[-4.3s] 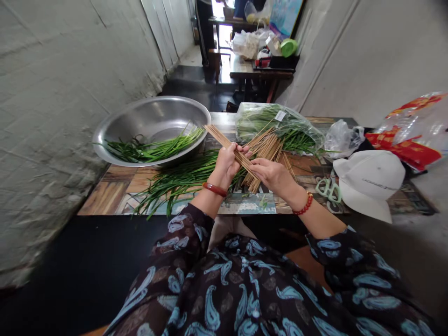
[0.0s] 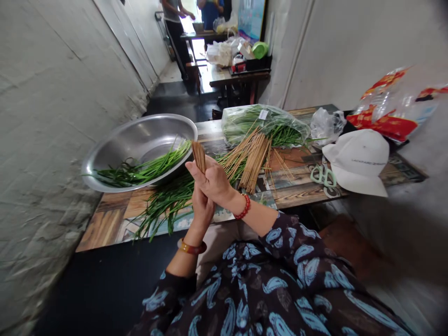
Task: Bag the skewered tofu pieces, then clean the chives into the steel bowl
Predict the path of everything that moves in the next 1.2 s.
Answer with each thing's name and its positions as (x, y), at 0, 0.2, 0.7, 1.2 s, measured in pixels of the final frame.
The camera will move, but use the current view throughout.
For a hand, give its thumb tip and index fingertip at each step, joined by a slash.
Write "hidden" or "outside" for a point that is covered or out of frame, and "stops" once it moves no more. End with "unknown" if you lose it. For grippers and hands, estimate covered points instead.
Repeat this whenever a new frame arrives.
bundle of bamboo skewers: (202, 170) (215, 161) (240, 143) (242, 144)
right hand: (184, 164)/(191, 174) (199, 155)/(205, 163) (300, 152)/(294, 149) (296, 159)/(292, 158)

